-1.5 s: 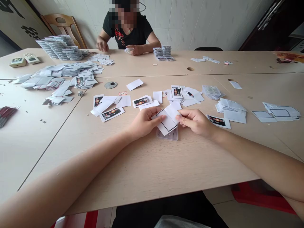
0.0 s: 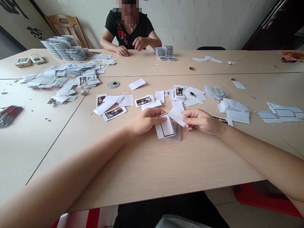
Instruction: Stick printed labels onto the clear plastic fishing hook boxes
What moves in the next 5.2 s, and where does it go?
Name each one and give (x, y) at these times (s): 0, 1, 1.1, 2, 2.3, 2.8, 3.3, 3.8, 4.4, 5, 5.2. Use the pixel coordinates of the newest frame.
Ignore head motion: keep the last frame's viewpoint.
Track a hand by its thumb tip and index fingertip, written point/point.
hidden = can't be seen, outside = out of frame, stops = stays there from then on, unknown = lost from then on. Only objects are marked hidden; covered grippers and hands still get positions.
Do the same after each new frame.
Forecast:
clear plastic fishing hook box: (175, 132) (175, 132) (175, 132) (171, 130) (169, 123) (167, 121) (168, 124) (168, 124) (167, 122) stops
black printed sticker label: (178, 115) (178, 103) (178, 103) (181, 91) (179, 93) (170, 108) (171, 120) (171, 120) (185, 108) (190, 99) (187, 102)
white backing sheet with black outline: (165, 127) (126, 94) (124, 91) (119, 96) stops
right hand: (181, 119)/(185, 127) (184, 107)/(185, 110) (184, 107)/(183, 109) (183, 111)/(183, 93) (183, 112)/(179, 96) (182, 120)/(171, 111) (181, 122)/(174, 115) (177, 118)/(176, 110) (182, 110)/(180, 114) (190, 102)/(190, 105) (187, 103)/(189, 108)

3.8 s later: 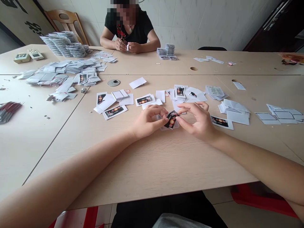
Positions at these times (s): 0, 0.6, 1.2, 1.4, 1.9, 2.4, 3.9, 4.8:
black printed sticker label: (171, 120) (186, 108) (192, 99) (188, 102) (175, 114) (171, 114) (169, 115) (171, 112)
left hand: (169, 119)/(166, 123) (176, 129)/(179, 111) (168, 125)/(163, 110) (168, 125)/(161, 113) (168, 125)/(164, 106) (163, 113)/(160, 116) (167, 113)/(162, 119) (167, 113)/(163, 118)
right hand: (178, 118)/(178, 109) (184, 110)/(182, 114) (191, 102)/(192, 105) (189, 103)/(190, 108) (177, 114)/(179, 119) (176, 116)/(178, 119) (178, 113)/(174, 112) (178, 111)/(179, 115)

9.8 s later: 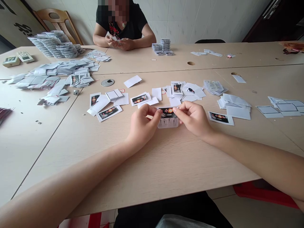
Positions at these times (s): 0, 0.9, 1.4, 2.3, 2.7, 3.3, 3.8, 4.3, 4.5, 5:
clear plastic fishing hook box: (168, 120) (168, 120) (168, 120) (168, 120) (169, 121) (168, 125) (173, 122) (173, 124) (173, 125) (176, 126)
black printed sticker label: (168, 113) (167, 113) (168, 113) (167, 114) (169, 115) (167, 117) (172, 115) (173, 117) (173, 119) (176, 120)
left hand: (161, 111)/(157, 117) (161, 111)/(158, 118) (161, 112)/(157, 118) (159, 112)/(155, 117) (166, 113)/(159, 112) (162, 106)/(171, 116) (165, 116)/(174, 115) (169, 119)/(176, 116) (170, 121)/(176, 117) (172, 120)/(174, 115)
right hand: (174, 110)/(180, 116) (174, 110)/(179, 117) (174, 110)/(181, 118) (173, 112)/(189, 121) (177, 113)/(195, 124) (176, 119)/(196, 129) (181, 112)/(199, 124) (171, 124)/(171, 108) stops

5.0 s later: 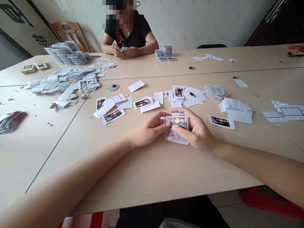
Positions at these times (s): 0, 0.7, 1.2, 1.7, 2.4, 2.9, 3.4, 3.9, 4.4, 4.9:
clear plastic fishing hook box: (177, 129) (176, 128) (176, 121) (170, 121) (170, 123) (170, 127) (170, 127) (170, 127) (169, 129) (166, 129)
black printed sticker label: (177, 123) (176, 122) (177, 116) (172, 118) (172, 118) (172, 122) (172, 122) (172, 123) (170, 125) (167, 126)
left hand: (173, 124)/(175, 119) (176, 133)/(176, 124) (168, 119)/(167, 115) (163, 116)/(160, 118) (168, 124)/(166, 115) (161, 118)/(162, 115) (161, 118)/(162, 116) (162, 118)/(163, 115) (160, 118)/(160, 119) (157, 116)/(159, 119)
right hand: (174, 128)/(170, 112) (173, 125)/(171, 113) (174, 127)/(174, 108) (169, 137)/(173, 105) (172, 130)/(168, 109) (173, 136)/(168, 112) (172, 137)/(168, 113) (171, 136)/(167, 112) (171, 140)/(166, 115) (165, 143)/(163, 116)

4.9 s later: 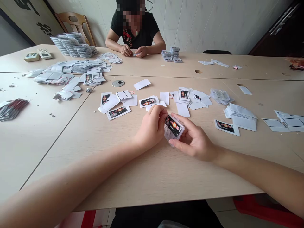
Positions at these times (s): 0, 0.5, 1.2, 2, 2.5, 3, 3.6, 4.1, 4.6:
clear plastic fishing hook box: (173, 129) (172, 129) (178, 131) (177, 133) (173, 132) (174, 131) (174, 128) (175, 123) (175, 122)
black printed sticker label: (173, 126) (173, 124) (181, 131) (180, 132) (176, 131) (176, 129) (177, 125) (179, 123) (178, 120)
left hand: (164, 115)/(166, 118) (161, 117)/(164, 119) (166, 124)/(173, 127) (170, 123)/(173, 123) (165, 121)/(172, 123) (168, 123)/(174, 126) (173, 120)/(171, 119) (172, 119)/(169, 121) (171, 117)/(166, 122)
right hand: (171, 143)/(170, 116) (169, 140)/(170, 119) (170, 145)/(171, 121) (170, 143)/(166, 120) (173, 132)/(167, 128) (174, 126)/(172, 130) (171, 132)/(171, 128) (174, 129)/(170, 122) (173, 126)/(168, 118)

